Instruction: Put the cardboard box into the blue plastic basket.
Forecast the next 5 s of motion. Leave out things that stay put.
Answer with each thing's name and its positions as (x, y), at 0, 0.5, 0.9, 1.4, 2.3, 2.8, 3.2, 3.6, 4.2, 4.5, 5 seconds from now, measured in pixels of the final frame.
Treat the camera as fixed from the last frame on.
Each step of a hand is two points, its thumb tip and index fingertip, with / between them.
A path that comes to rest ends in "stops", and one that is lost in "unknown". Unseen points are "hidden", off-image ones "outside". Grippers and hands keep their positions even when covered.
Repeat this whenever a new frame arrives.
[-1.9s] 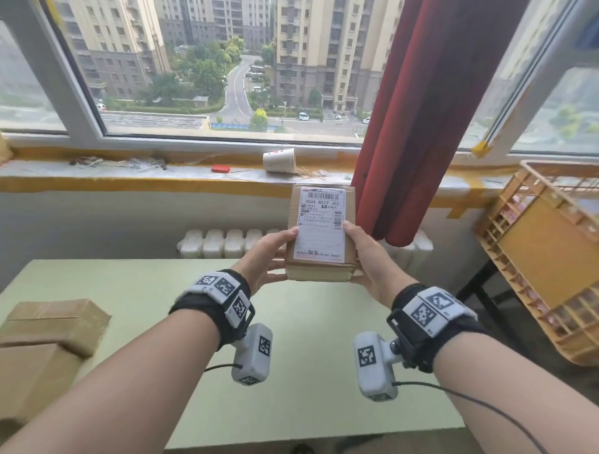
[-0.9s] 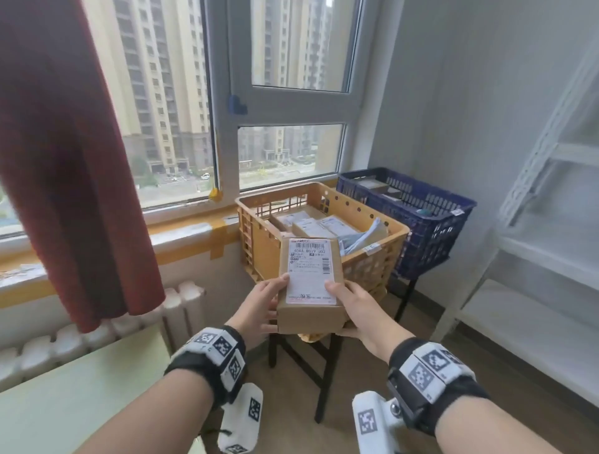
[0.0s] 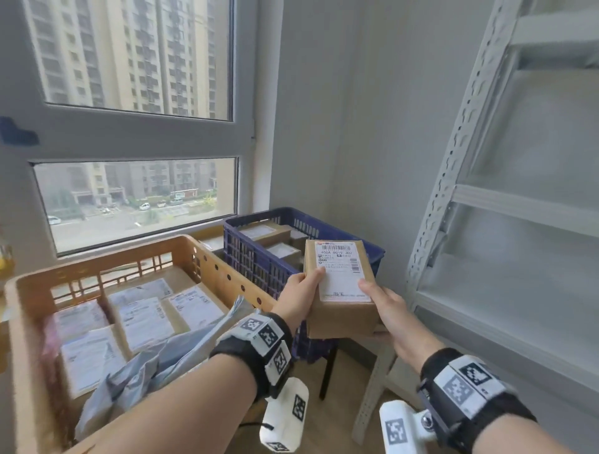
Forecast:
small cardboard box with white label: (340, 286) (340, 215) (335, 195) (331, 217) (320, 230) (322, 230) (322, 233) (326, 228) (335, 227) stops
left hand: (321, 266)/(323, 275) (324, 217)/(326, 227) (315, 204)/(315, 212) (312, 239)/(305, 242) (290, 246)/(282, 239) (291, 246)/(280, 239) (291, 246)/(280, 240) (290, 245)/(281, 239) (289, 245)/(284, 242) (288, 242)/(287, 245) (259, 238)/(256, 248)
right hand: (360, 277)/(354, 283) (349, 220)/(345, 228) (325, 206)/(330, 213) (314, 238)/(317, 222) (301, 258)/(293, 247) (303, 255)/(296, 244) (303, 257)/(296, 246) (304, 244)/(298, 236) (301, 237)/(295, 239) (296, 233)/(293, 239) (268, 228)/(276, 239)

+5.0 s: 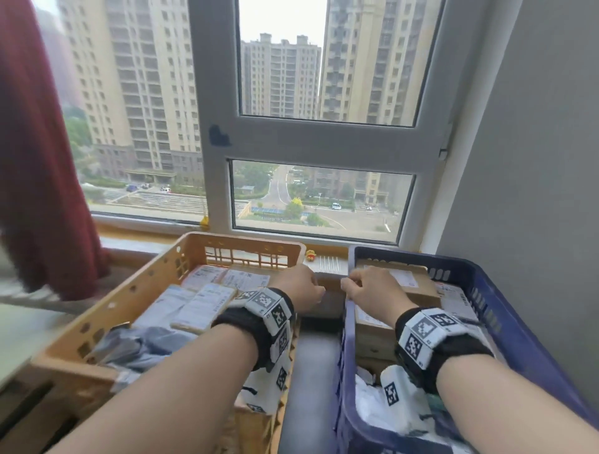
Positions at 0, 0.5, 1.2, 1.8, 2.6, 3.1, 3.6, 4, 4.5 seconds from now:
left hand: (323, 285)/(316, 296) (55, 343)/(65, 347) outside outside outside outside outside outside outside
right hand: (343, 277)/(350, 299) (98, 322)/(101, 346) outside outside outside outside outside outside outside

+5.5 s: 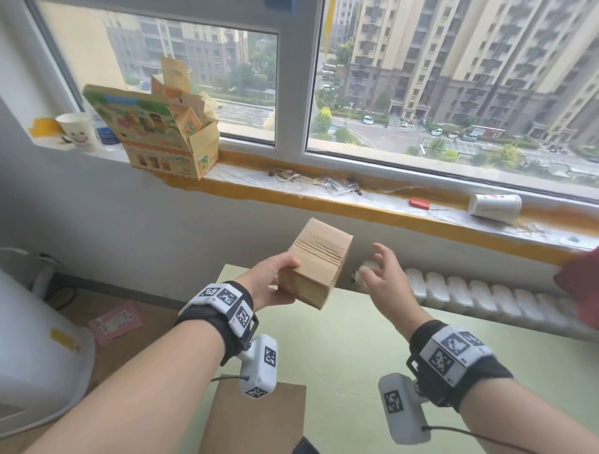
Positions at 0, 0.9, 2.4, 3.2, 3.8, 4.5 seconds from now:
narrow taped cardboard box: (316, 262) (350, 259) outside outside outside hidden
left hand: (301, 264)/(300, 265) (333, 246)/(337, 261) outside outside outside unknown
right hand: (362, 267)/(372, 241) (363, 277)/(354, 255) outside outside unknown

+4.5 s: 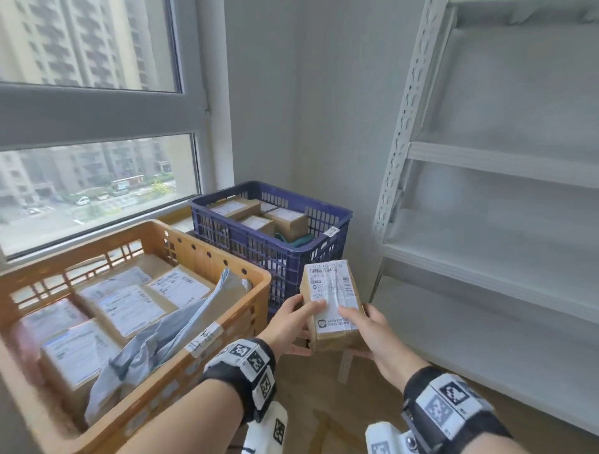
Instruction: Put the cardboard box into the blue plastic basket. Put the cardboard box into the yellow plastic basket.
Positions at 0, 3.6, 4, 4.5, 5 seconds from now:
narrow taped cardboard box: (332, 303) (283, 257) (284, 250) stops
left hand: (321, 298)/(308, 293) (266, 249)/(260, 254) (272, 244)/(264, 245) (273, 237)/(262, 235) (258, 217)/(254, 220)
right hand: (339, 304)/(338, 301) (296, 257)/(280, 252) (290, 250)/(279, 242) (284, 235)/(274, 230) (263, 207)/(254, 214)

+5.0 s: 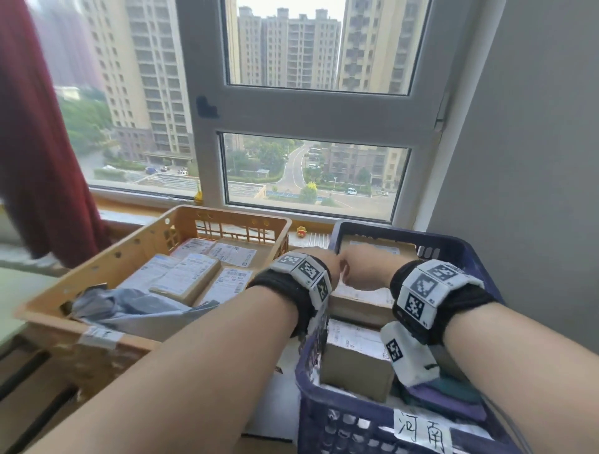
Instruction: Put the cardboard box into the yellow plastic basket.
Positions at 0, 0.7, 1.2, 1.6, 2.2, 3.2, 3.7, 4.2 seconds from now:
left hand: (321, 282)/(308, 279) outside outside outside outside outside outside outside
right hand: (346, 273)/(335, 275) (40, 265)/(30, 276) outside outside outside outside outside outside

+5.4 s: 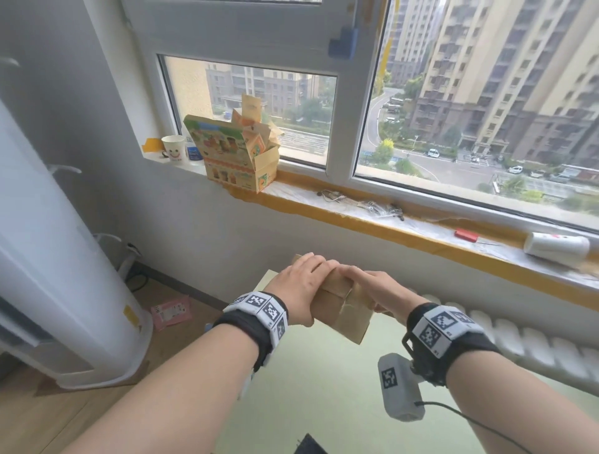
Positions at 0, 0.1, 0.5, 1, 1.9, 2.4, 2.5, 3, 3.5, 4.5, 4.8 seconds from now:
wide brown cardboard box: (337, 301) (341, 297) (338, 277) (343, 262) (386, 302) (502, 382) (549, 412) outside hidden hidden hidden
left hand: (312, 316)/(337, 262) (316, 317)/(333, 261) (335, 274)/(325, 249) (333, 247)/(332, 264) (365, 266)/(370, 294) (483, 331)/(477, 362) (532, 359)/(523, 389) outside unknown
right hand: (339, 264)/(341, 284) (344, 254)/(345, 280) (390, 237)/(361, 264) (374, 243)/(354, 261) (417, 295)/(396, 300) (561, 392)/(521, 385) outside/(575, 421) outside unknown

